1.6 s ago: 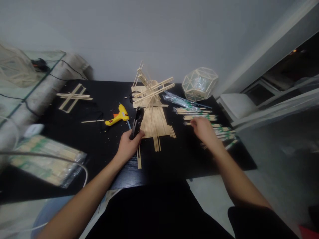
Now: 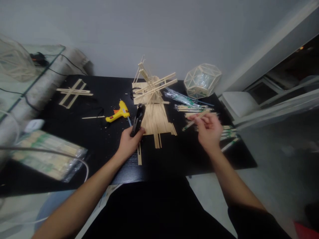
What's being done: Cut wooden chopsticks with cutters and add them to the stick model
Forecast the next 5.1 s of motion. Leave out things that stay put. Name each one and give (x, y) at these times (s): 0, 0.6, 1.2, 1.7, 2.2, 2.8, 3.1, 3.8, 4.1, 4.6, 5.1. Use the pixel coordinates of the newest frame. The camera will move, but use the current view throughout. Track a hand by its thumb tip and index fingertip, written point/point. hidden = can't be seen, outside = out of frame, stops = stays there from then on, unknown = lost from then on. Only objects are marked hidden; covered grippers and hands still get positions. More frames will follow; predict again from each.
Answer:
black cutters: (139, 119) (137, 119) (139, 122) (121, 114) (122, 116) (130, 120) (140, 127) (119, 117) (124, 119) (141, 127) (149, 132)
wooden chopstick: (197, 119) (194, 116) (160, 142) (156, 127) (156, 128) (159, 135) (163, 146) (171, 128) (167, 150) (163, 130) (161, 128)
wooden chopstick: (197, 121) (194, 117) (160, 143) (156, 128) (156, 131) (161, 140) (162, 147) (129, 153) (133, 150) stops
clear plastic chopstick wrapper: (194, 122) (191, 121) (164, 145) (184, 129) (184, 98) (183, 98) hidden hidden hidden hidden hidden
left hand: (144, 129)/(142, 134) (143, 128)/(143, 133) (147, 130)/(144, 134) (132, 121)/(131, 128) (132, 121)/(131, 127) (139, 125)/(136, 132) (145, 131)/(141, 136) (125, 130)/(116, 135) (128, 126)/(122, 132) (142, 134)/(141, 132) (146, 139)/(146, 136)
right hand: (196, 117)/(198, 116) (189, 120)/(190, 118) (161, 145)/(160, 149) (192, 128)/(192, 134) (194, 101)/(194, 103) (166, 138)/(164, 138) (164, 151)/(165, 152) (167, 135)/(162, 138) (171, 139)/(163, 143) (161, 132)/(159, 128) (161, 134)/(158, 128)

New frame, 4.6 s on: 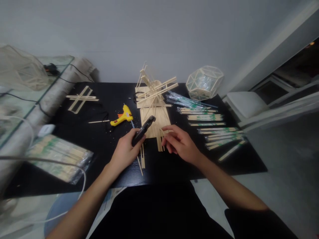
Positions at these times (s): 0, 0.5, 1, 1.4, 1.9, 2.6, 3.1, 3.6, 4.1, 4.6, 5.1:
black cutters: (144, 130) (152, 135) (151, 136) (151, 137) (152, 137) (153, 137) (152, 137) (153, 139) stops
left hand: (145, 137)/(144, 135) (149, 142)/(149, 139) (149, 142)/(147, 143) (149, 143)/(148, 140) (150, 144)/(147, 145) (150, 144)/(147, 145) (146, 145)/(144, 148) (147, 146)/(146, 148) (148, 146)/(145, 149) (150, 145)/(147, 149) (151, 145)/(149, 146)
right hand: (164, 135)/(162, 131) (164, 137)/(160, 131) (164, 138)/(159, 132) (163, 137)/(160, 133) (162, 137)/(160, 134) (161, 136)/(159, 135) (160, 136)/(160, 137) (160, 136)/(164, 146) stops

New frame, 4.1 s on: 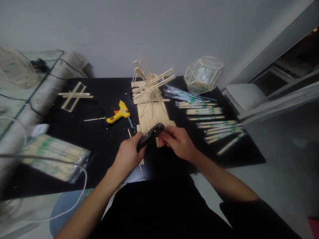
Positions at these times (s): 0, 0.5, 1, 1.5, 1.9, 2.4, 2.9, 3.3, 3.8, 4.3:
black cutters: (151, 135) (152, 134) (153, 135) (152, 134) (151, 134) (154, 135) (150, 132) (132, 126) (132, 127) (144, 129)
wooden chopstick: hidden hidden hidden hidden (163, 136) (179, 135) (214, 79) (199, 124) (173, 146) (166, 152)
left hand: (146, 142)/(143, 146) (148, 141)/(145, 145) (149, 141)/(147, 142) (148, 142)/(144, 145) (142, 142)/(140, 142) (146, 142)/(143, 142) (142, 139)/(140, 140) (131, 134)/(128, 137) (132, 135)/(129, 139) (146, 137)/(143, 143)
right hand: (157, 132)/(162, 143) (159, 130)/(162, 141) (162, 130)/(164, 142) (161, 131)/(162, 141) (162, 138)/(160, 132) (164, 137)/(161, 137) (206, 77)/(209, 74) (189, 110)/(184, 109) (170, 129)/(171, 127) (164, 130)/(168, 128)

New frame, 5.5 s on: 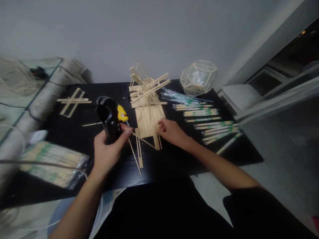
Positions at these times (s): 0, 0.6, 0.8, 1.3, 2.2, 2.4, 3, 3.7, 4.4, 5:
black cutters: (109, 118) (109, 117) (114, 114) (138, 113) (138, 121) (137, 119) (134, 126) (133, 125) (129, 134) (138, 136)
short wooden stick: hidden (165, 137) (163, 135) (150, 140) hidden hidden hidden hidden hidden hidden
left hand: (131, 129)/(126, 131) (131, 129)/(127, 130) (135, 126)/(130, 127) (143, 124)/(140, 122) (143, 128)/(142, 124) (143, 127)/(142, 124) (148, 135)/(143, 130) (148, 135)/(143, 133) (122, 144)/(121, 134) (127, 146)/(126, 133)
right hand: (158, 132)/(157, 126) (162, 130)/(159, 127) (160, 129)/(158, 130) (146, 139)/(147, 139) (144, 139)/(143, 139) (145, 140)/(144, 141) (146, 140)/(144, 141) (146, 141)/(145, 141) stops

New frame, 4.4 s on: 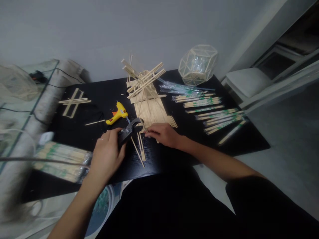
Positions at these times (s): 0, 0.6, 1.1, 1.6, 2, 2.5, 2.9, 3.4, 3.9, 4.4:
black cutters: (129, 130) (138, 132) (138, 132) (138, 131) (129, 126) (142, 129) (145, 128) (146, 129) (147, 132) (147, 136)
wooden chopstick: (145, 129) (145, 131) (144, 131) (144, 130) (166, 124) (166, 130) (155, 129) (155, 128) (154, 132) (165, 141)
left hand: (123, 140)/(122, 130) (128, 142)/(126, 129) (122, 144)/(125, 139) (118, 144)/(123, 141) (120, 135)/(123, 124) (139, 136)/(137, 141) (141, 136)/(139, 142) (144, 136)/(140, 142) (144, 139)/(142, 142) (147, 139)/(143, 144)
right hand: (145, 135)/(146, 136) (145, 135)/(147, 136) (145, 135)/(147, 136) (144, 135)/(145, 135) (160, 122)/(159, 116) (162, 127)/(160, 123) (151, 129)/(149, 131) (153, 128)/(151, 133) (154, 132)/(154, 139) (157, 129)/(154, 129)

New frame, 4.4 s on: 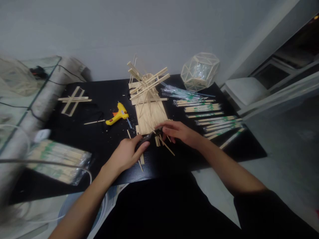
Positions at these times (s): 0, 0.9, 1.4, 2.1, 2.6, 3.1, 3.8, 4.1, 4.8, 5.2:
black cutters: (147, 138) (138, 125) (137, 127) (137, 128) (136, 127) (126, 128) (127, 123) (124, 119) (144, 134) (149, 137)
wooden chopstick: (166, 145) (172, 136) (166, 133) (166, 135) (166, 135) (166, 135) (166, 135) (166, 135) hidden hidden
wooden chopstick: (135, 150) (135, 150) (135, 150) (135, 150) (135, 150) (135, 152) (132, 154) (139, 148) (155, 130) (158, 132)
small wooden offcut: hidden (167, 119) (158, 119) (174, 109) (174, 124) stops
left hand: (148, 142)/(143, 147) (137, 132)/(133, 143) (135, 135)/(132, 141) (135, 136)/(132, 141) (135, 134)/(131, 140) (131, 137)/(125, 138) (131, 136)/(127, 141) (137, 130)/(130, 139) (144, 141)/(141, 139) (147, 145)/(146, 142)
right hand: (158, 133)/(155, 132) (165, 121)/(168, 123) (156, 117)/(160, 119) (174, 115)/(177, 118) (177, 125)/(179, 129) (167, 132)/(168, 135) (156, 139)/(157, 141) (145, 161)/(140, 160) (154, 133)/(151, 134) (156, 133)/(157, 142)

